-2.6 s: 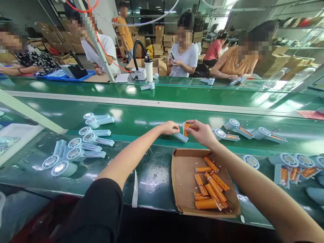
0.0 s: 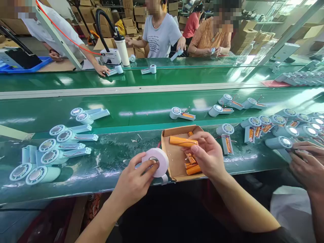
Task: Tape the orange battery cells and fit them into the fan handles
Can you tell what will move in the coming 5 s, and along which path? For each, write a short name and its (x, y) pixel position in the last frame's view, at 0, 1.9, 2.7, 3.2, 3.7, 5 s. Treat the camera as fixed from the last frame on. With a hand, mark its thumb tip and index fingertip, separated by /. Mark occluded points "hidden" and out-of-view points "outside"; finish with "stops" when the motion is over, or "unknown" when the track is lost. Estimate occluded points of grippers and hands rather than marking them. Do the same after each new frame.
white tape roll: (155, 163) (123, 156) (123, 156) (123, 156) (123, 156) (149, 156)
orange battery cell: (183, 142) (200, 115) (165, 117) (170, 119) hidden (189, 112)
light blue fan housing: (62, 155) (140, 120) (162, 120) (166, 119) (165, 113) (183, 112)
left hand: (150, 170)/(157, 164) (132, 125)/(138, 126) (160, 123)/(161, 123) (161, 112)/(163, 113) (155, 120)/(157, 114) (145, 164)/(151, 159)
right hand: (190, 146)/(189, 140) (188, 116)/(196, 104) (165, 122)/(163, 118) (167, 120)/(164, 117) (167, 116)/(168, 117) (186, 140)/(186, 133)

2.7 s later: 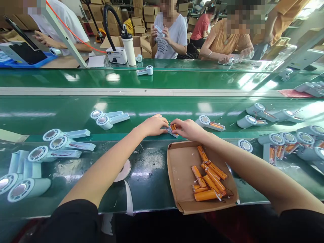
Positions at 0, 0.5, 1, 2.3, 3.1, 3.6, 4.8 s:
white tape roll: (122, 169) (122, 169) (122, 169) (153, 176) (167, 184) (182, 196) (132, 175)
orange battery cell: (174, 128) (178, 130) hidden (247, 143) stops
orange battery cell: hidden hidden hidden (196, 154) (201, 199) (212, 179) (165, 126)
light blue fan housing: (169, 130) (174, 129) (173, 122) (237, 141) stops
light blue fan housing: (111, 121) (111, 121) (111, 121) (111, 121) (111, 121) (111, 121) (154, 128)
left hand: (166, 132)/(167, 131) (168, 119)/(170, 121) (162, 129)/(164, 122) (148, 186)/(155, 182) (157, 191)/(173, 189) (185, 208)/(188, 199) (156, 121)/(154, 126)
right hand: (172, 132)/(169, 126) (175, 130)/(171, 126) (174, 124)/(175, 125) (195, 154)/(195, 146) (184, 189)/(182, 174) (212, 166)/(202, 159) (162, 126)/(162, 120)

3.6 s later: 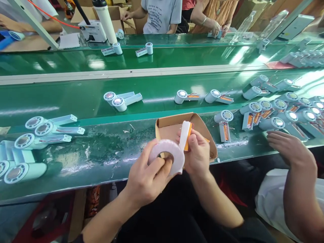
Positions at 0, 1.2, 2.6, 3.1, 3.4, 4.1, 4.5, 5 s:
white tape roll: (167, 158) (124, 151) (124, 151) (123, 151) (117, 145) (134, 149) (141, 153) (151, 165)
orange battery cell: (187, 136) (149, 100) (155, 109) (172, 102) (175, 102) stops
light blue fan housing: (126, 102) (140, 107) (151, 107) (165, 103) (169, 103) stops
left hand: (170, 167)/(171, 159) (143, 102)/(142, 107) (153, 98)/(152, 102) (124, 156)/(126, 151) (123, 155)/(122, 150) (135, 159)/(139, 156) (138, 164)/(145, 160) (144, 173)/(155, 172)
right hand: (191, 130)/(185, 128) (148, 105)/(148, 99) (160, 110)/(161, 111) (175, 100)/(173, 99) (147, 141)/(149, 136) (165, 228)/(179, 216) (179, 142)/(177, 134) (181, 151)/(185, 149)

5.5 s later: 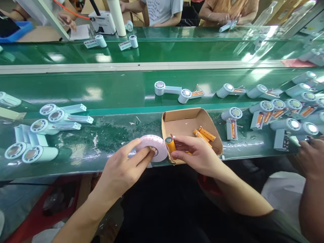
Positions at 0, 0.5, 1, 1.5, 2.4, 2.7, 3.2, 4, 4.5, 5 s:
white tape roll: (151, 148) (160, 157) (133, 140) (133, 140) (133, 140) (132, 144) (147, 149) (158, 149) (164, 153) (163, 155)
orange battery cell: (172, 146) (244, 104) (216, 118) (186, 89) (170, 91) (213, 88) stops
orange battery cell: hidden hidden hidden hidden hidden hidden hidden (215, 129) (201, 133) (183, 143)
light blue fan housing: (167, 88) (167, 88) (167, 88) (165, 83) (166, 90) (206, 87) stops
left hand: (143, 154)/(153, 153) (152, 163)/(161, 161) (175, 93)/(176, 91) (159, 93)/(160, 95) (163, 90)/(164, 84) (131, 150)/(138, 139) (138, 159)/(147, 155) (149, 157)/(159, 153) (155, 160)/(167, 157) (153, 160)/(164, 160)
right hand: (171, 155)/(166, 142) (239, 111)/(239, 105) (224, 118)/(230, 107) (183, 91)/(182, 82) (170, 95)/(168, 95) (196, 133)/(192, 134) (173, 234)/(184, 223) (216, 124)/(206, 115) (201, 138)/(206, 134) (182, 154)/(176, 138)

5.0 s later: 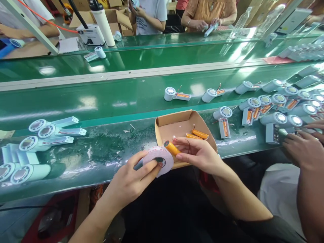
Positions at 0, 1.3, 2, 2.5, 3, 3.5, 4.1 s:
white tape roll: (158, 161) (121, 151) (121, 151) (121, 151) (121, 151) (125, 149) (127, 147)
orange battery cell: (173, 149) (229, 128) (173, 87) (159, 100) (159, 96) (178, 90) (178, 90)
light blue fan housing: (57, 132) (65, 126) (150, 100) (155, 101) (154, 96) (172, 93) (172, 93)
left hand: (149, 168)/(159, 166) (77, 128)/(77, 131) (145, 107)/(148, 108) (155, 97)/(152, 101) (154, 96)/(153, 94) (119, 158)/(125, 154) (129, 157)/(135, 153)
right hand: (175, 158)/(169, 143) (225, 128)/(236, 120) (171, 97)/(172, 83) (159, 102)/(154, 99) (159, 99)/(156, 97) (206, 138)/(199, 146) (185, 140)/(186, 139)

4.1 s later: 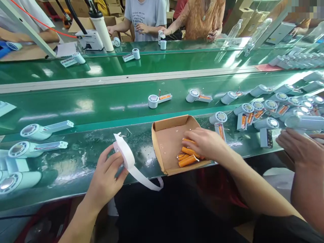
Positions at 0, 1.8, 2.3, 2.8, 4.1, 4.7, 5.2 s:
white tape roll: (123, 153) (169, 175) (124, 146) stops
orange battery cell: (189, 142) (218, 115) hidden hidden (153, 109) (165, 114) (168, 112)
light blue fan housing: (44, 130) (44, 130) (44, 135) (125, 109) (150, 107) (158, 113) (160, 109)
left hand: (125, 163)/(131, 160) (166, 181)/(168, 172) (53, 139)/(55, 136) (120, 113)/(124, 115) (144, 117)/(148, 107) (153, 113)/(160, 109) (151, 123)/(155, 111)
right hand: (182, 145)/(183, 144) (205, 187)/(197, 154) unknown

